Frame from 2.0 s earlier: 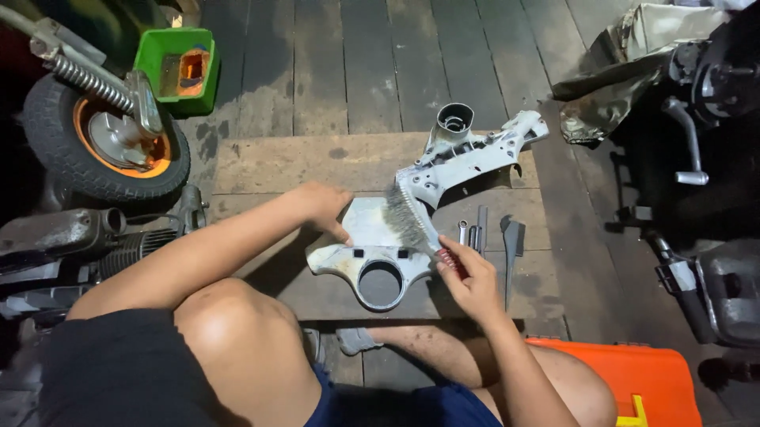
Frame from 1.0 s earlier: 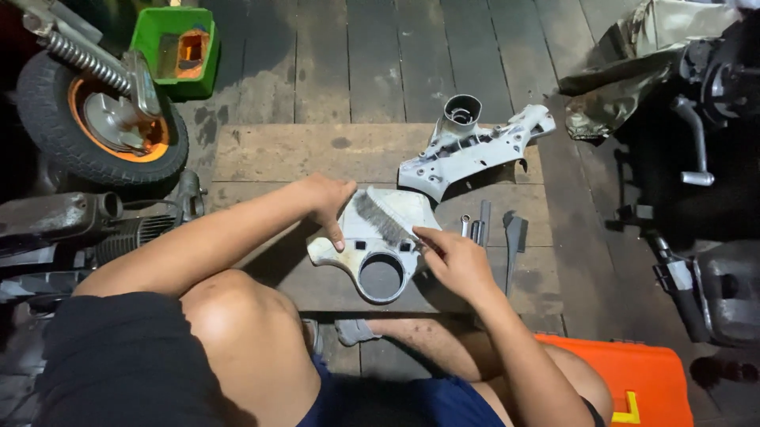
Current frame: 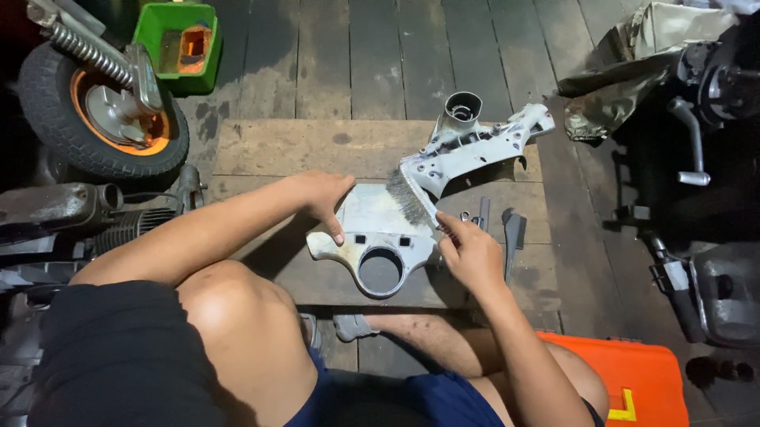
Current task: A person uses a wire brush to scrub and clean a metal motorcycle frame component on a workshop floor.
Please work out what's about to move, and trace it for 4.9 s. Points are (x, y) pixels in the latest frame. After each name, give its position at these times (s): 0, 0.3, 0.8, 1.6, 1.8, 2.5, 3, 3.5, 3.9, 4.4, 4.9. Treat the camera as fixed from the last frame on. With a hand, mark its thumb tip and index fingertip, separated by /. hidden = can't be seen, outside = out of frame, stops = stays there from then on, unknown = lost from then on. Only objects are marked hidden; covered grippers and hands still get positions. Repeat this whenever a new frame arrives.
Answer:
wire brush with red handle: (425, 209) (409, 217) (421, 211) (403, 219) (424, 209) (405, 216) (406, 216) (407, 216) (404, 213) (410, 212) (411, 215)

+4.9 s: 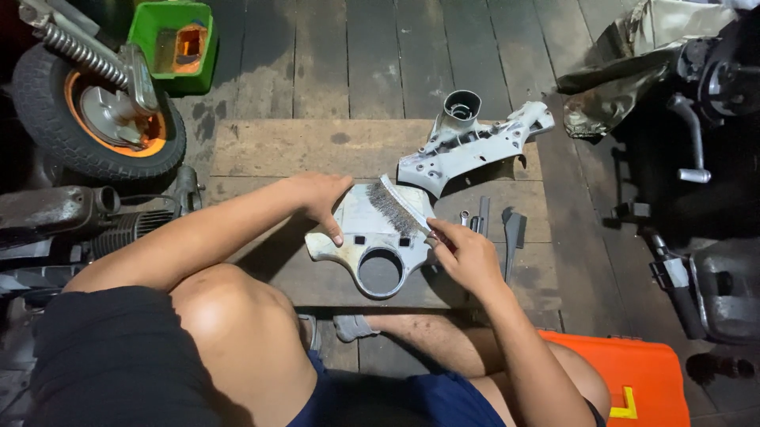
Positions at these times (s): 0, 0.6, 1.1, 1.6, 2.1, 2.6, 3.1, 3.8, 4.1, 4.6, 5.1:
wire brush with red handle: (411, 216) (411, 216) (411, 216) (412, 217) (409, 216) (408, 215) (408, 215) (425, 209) (419, 212) (428, 207) (429, 205)
right hand: (440, 246)/(431, 224) (439, 246)/(430, 223) (440, 246)/(432, 223) (439, 246)/(431, 224) (437, 245)/(429, 223) (435, 244)/(428, 223) (436, 243)/(431, 223) (445, 238)/(441, 217) (439, 241)/(435, 221) (448, 237)/(444, 215) (450, 237)/(446, 216)

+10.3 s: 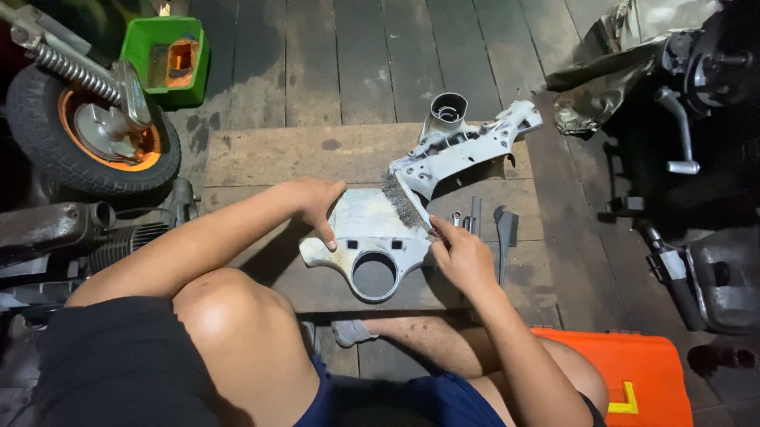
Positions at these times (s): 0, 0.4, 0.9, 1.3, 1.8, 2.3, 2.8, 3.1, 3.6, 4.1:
wire brush with red handle: (416, 211) (424, 219) (411, 214) (418, 228) (415, 223) (413, 227) (407, 226) (424, 219) (412, 221) (403, 226)
left hand: (334, 249)/(336, 196) (345, 247)/(343, 195) (359, 244)/(351, 203) (354, 245)/(356, 197) (356, 245)/(359, 195) (357, 243)/(359, 197) (358, 243)/(358, 193) stops
right hand: (438, 241)/(433, 222) (452, 244)/(444, 225) (436, 245)/(431, 220) (442, 265)/(440, 242) (436, 258)/(433, 234) (435, 259)/(430, 237) (431, 260)/(425, 238) (445, 253)/(438, 229) (435, 253)/(429, 233) (430, 258)/(424, 239)

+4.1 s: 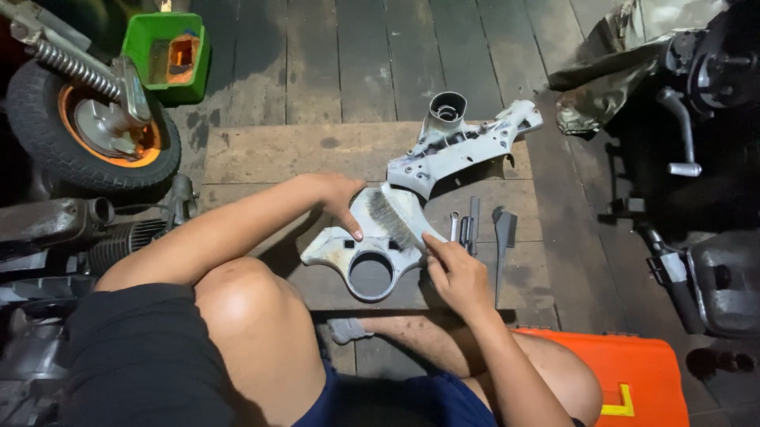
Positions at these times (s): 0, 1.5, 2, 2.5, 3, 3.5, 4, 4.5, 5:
wire brush with red handle: (404, 227) (410, 224) (421, 218) (421, 218) (422, 216) (418, 218) (419, 217) (411, 221) (409, 222)
right hand: (430, 259)/(425, 239) (434, 256)/(428, 236) (443, 251)/(438, 231) (442, 251)/(437, 230) (443, 251)/(439, 230) (438, 252)/(434, 231) (439, 249)/(435, 228) (435, 255)/(427, 233) (432, 256)/(426, 233)

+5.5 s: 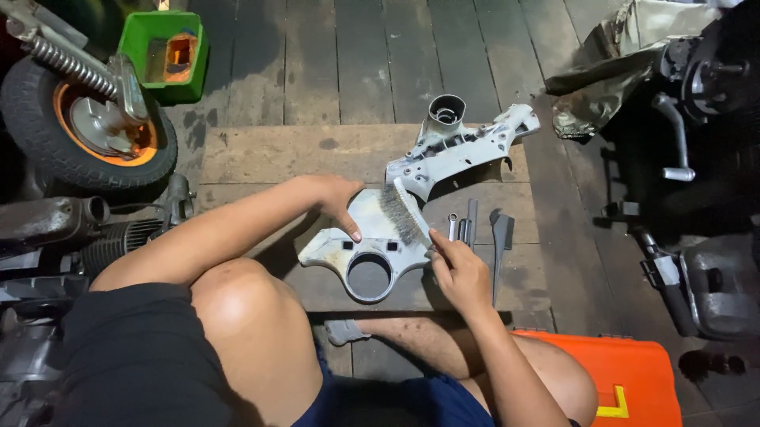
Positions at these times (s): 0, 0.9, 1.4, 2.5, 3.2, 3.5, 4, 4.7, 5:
wire brush with red handle: (413, 223) (411, 224) (420, 221) (425, 216) (417, 221) (427, 216) (429, 215) (424, 219) (428, 215)
right hand: (437, 254)/(430, 234) (435, 254)/(429, 236) (442, 252)/(435, 232) (446, 251)/(440, 229) (442, 252)/(437, 231) (450, 250)/(445, 227) (452, 250)/(446, 228) (446, 251)/(440, 231) (452, 250)/(447, 227)

